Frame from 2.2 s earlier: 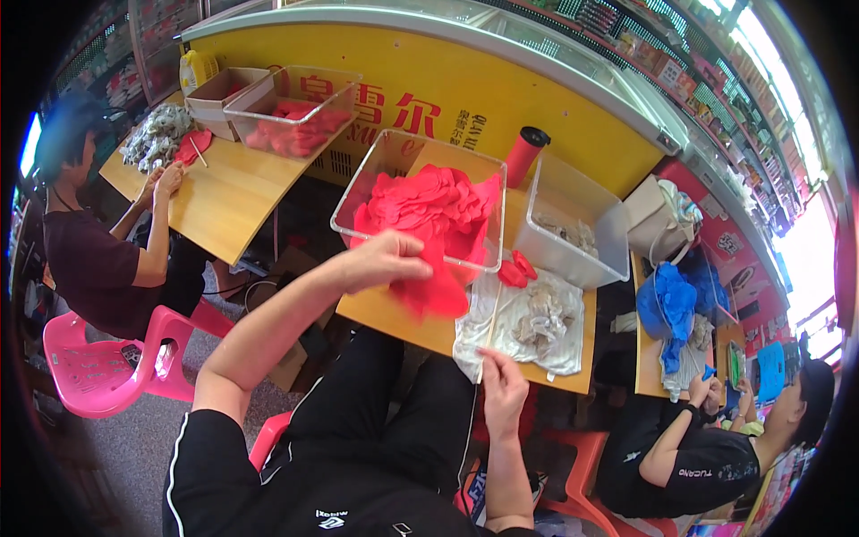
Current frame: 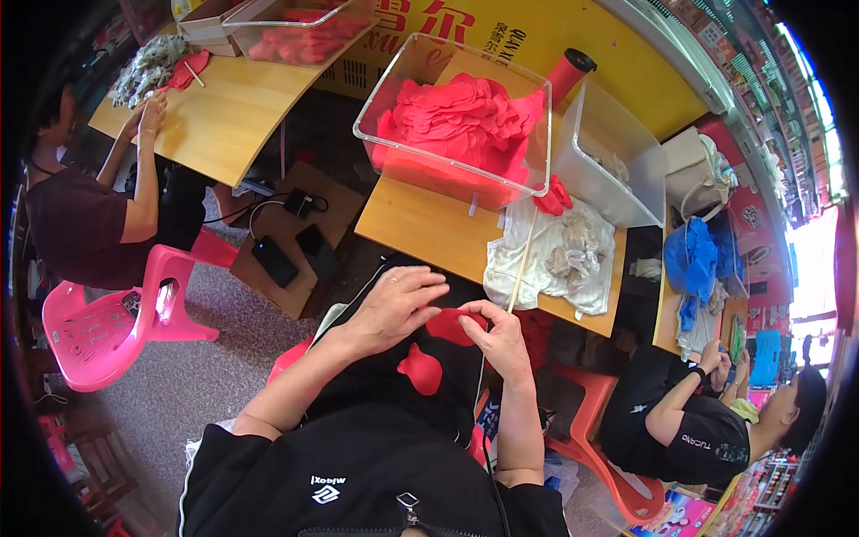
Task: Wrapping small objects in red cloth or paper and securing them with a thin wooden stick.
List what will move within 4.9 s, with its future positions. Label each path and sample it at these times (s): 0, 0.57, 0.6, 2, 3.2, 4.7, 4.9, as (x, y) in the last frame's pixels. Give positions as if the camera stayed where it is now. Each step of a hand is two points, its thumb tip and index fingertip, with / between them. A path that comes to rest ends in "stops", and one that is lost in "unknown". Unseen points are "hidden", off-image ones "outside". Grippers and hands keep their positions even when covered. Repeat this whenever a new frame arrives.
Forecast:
red fabric piece: (454, 325) (436, 320) (432, 314) (447, 311) (436, 303) (448, 308) (450, 316)
left hand: (436, 311)/(444, 289) (430, 318)/(431, 319) (428, 317)/(428, 318) (432, 311)/(433, 307) (437, 295)/(445, 292) (439, 300)/(445, 303) (440, 300)/(449, 312)
right hand: (464, 318)/(461, 311) (466, 306)/(470, 293) (469, 301)/(476, 287) (457, 311)/(456, 300) (452, 307)/(449, 307) (458, 292)/(458, 290) (447, 301)/(445, 298)

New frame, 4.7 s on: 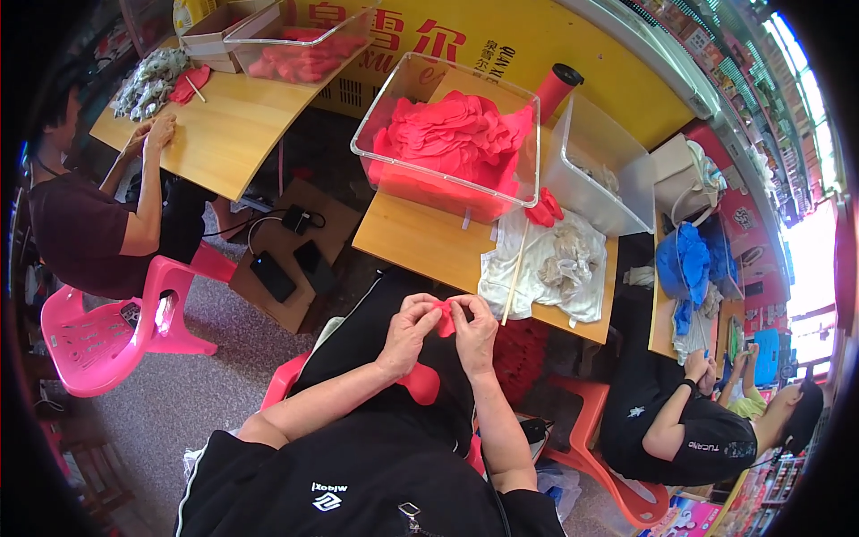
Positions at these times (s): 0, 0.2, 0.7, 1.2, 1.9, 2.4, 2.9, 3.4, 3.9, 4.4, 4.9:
red fabric piece: (444, 318) (446, 326) (435, 305) (434, 303) (429, 320) (443, 315) (430, 302) (434, 304) (427, 307) (419, 300) (429, 306)
left hand: (435, 311)/(441, 314) (436, 311)/(445, 322) (437, 313)/(440, 305) (427, 304)/(426, 296) (432, 304)/(433, 309) (441, 314)/(440, 312) (423, 303)/(425, 292) (435, 304)/(437, 294) (429, 307)/(433, 293) (423, 297)/(430, 299) (432, 306)/(435, 303)
right hand: (454, 303)/(454, 301) (444, 312)/(441, 309) (450, 309)/(448, 308) (441, 310)/(438, 313) (444, 316)/(445, 320) (456, 308)/(451, 312) (439, 315)/(435, 319) (432, 318)/(427, 323) (416, 325)/(415, 332) (433, 313)/(436, 304) (444, 306)/(444, 305)

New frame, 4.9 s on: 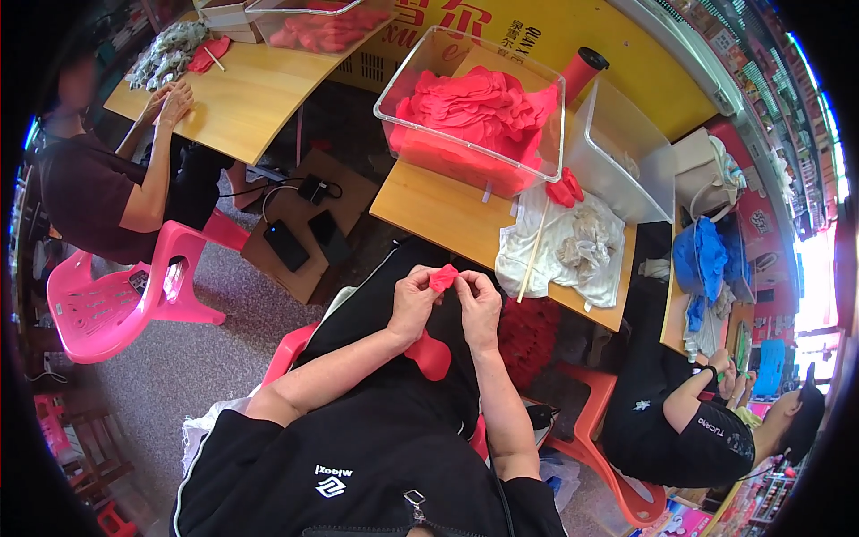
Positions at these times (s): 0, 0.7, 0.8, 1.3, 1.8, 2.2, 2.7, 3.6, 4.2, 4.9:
red fabric piece: (443, 278) (448, 280) (448, 275) (451, 279) (459, 276) (462, 280) (468, 279) (468, 282) (471, 283) (445, 268)
left hand: (447, 277)/(450, 275) (439, 271)/(452, 276) (440, 270)/(452, 274) (437, 285)/(452, 282) (442, 279)/(458, 276) (435, 263)/(449, 265) (461, 297)/(460, 295) (458, 286)/(462, 278) (456, 291)/(461, 283) (436, 264)/(435, 262)

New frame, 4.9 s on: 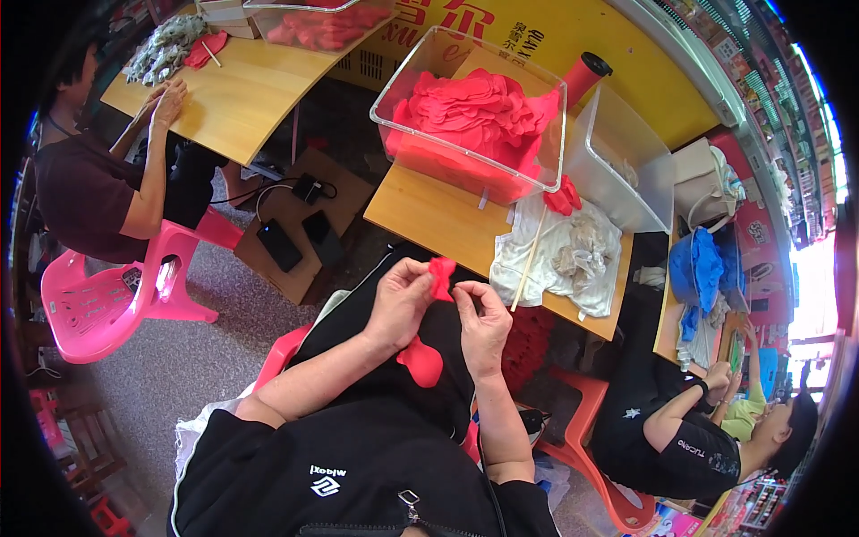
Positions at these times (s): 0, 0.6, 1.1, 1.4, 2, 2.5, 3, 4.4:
red fabric piece: (440, 278) (442, 279) (450, 285) (442, 281) (462, 290) (450, 289) stops
left hand: (431, 273)/(430, 271) (431, 273)/(437, 271) (441, 281)/(441, 282) (432, 273)/(431, 273) (444, 291)/(446, 280) (439, 288)/(451, 288) (437, 292)/(438, 285) (442, 298)/(439, 290)

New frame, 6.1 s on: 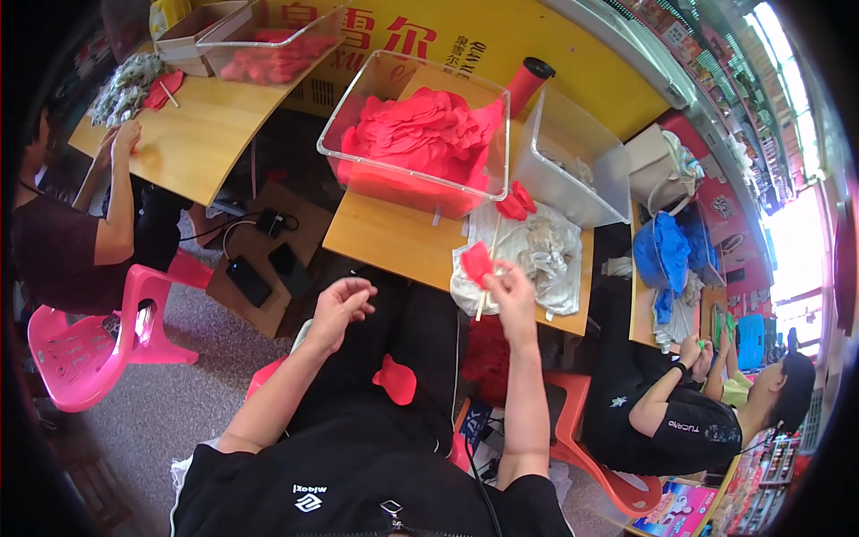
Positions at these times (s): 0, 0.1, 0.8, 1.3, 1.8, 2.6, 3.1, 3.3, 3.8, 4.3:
red fabric piece: (476, 263) (502, 231) (492, 215) stops
red fabric piece: (396, 380) (396, 380) (405, 385) (408, 337) (414, 353) (427, 330) (411, 317) (412, 328) (399, 325) (400, 318)
left hand: (367, 294)/(370, 289) (374, 320)/(378, 315) (396, 388)/(412, 371) (411, 325)/(405, 315) (418, 346)/(422, 328) (414, 329)/(420, 322) (410, 313)/(406, 319) (399, 306)/(403, 317) (402, 304)/(388, 319) (397, 313)/(389, 321)
right hand: (483, 278)/(485, 270) (506, 242)/(515, 233) (428, 360)/(427, 353) (434, 337)/(421, 333) (429, 328)/(416, 307) (436, 313)/(441, 310) (416, 319)/(420, 308) (412, 318)/(414, 311) (405, 320)/(405, 316) (415, 313)/(411, 312)

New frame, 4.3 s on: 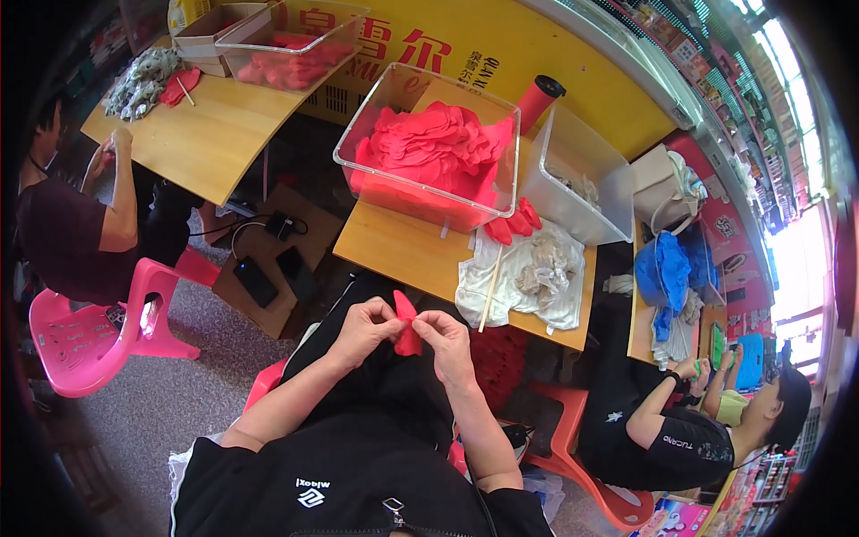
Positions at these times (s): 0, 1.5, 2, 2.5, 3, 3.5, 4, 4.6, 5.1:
red fabric piece: (407, 325) (404, 314) (400, 324) (398, 326) (403, 318) (383, 304) (390, 313) (401, 312) (391, 313)
left hand: (403, 321)/(395, 328) (400, 310)/(403, 302) (400, 312)/(407, 308) (395, 317)/(397, 317) (405, 317)/(408, 318) (389, 312)/(385, 303) (396, 317)/(393, 307) (404, 312)/(403, 304) (406, 319)/(412, 300)
right hand: (420, 321)/(417, 320) (407, 318)/(412, 316) (404, 321)/(409, 318) (411, 312)/(413, 311) (419, 317)/(418, 308) (410, 316)/(413, 314) (407, 317)/(406, 318) (387, 330)/(389, 330) (384, 338)/(384, 337)

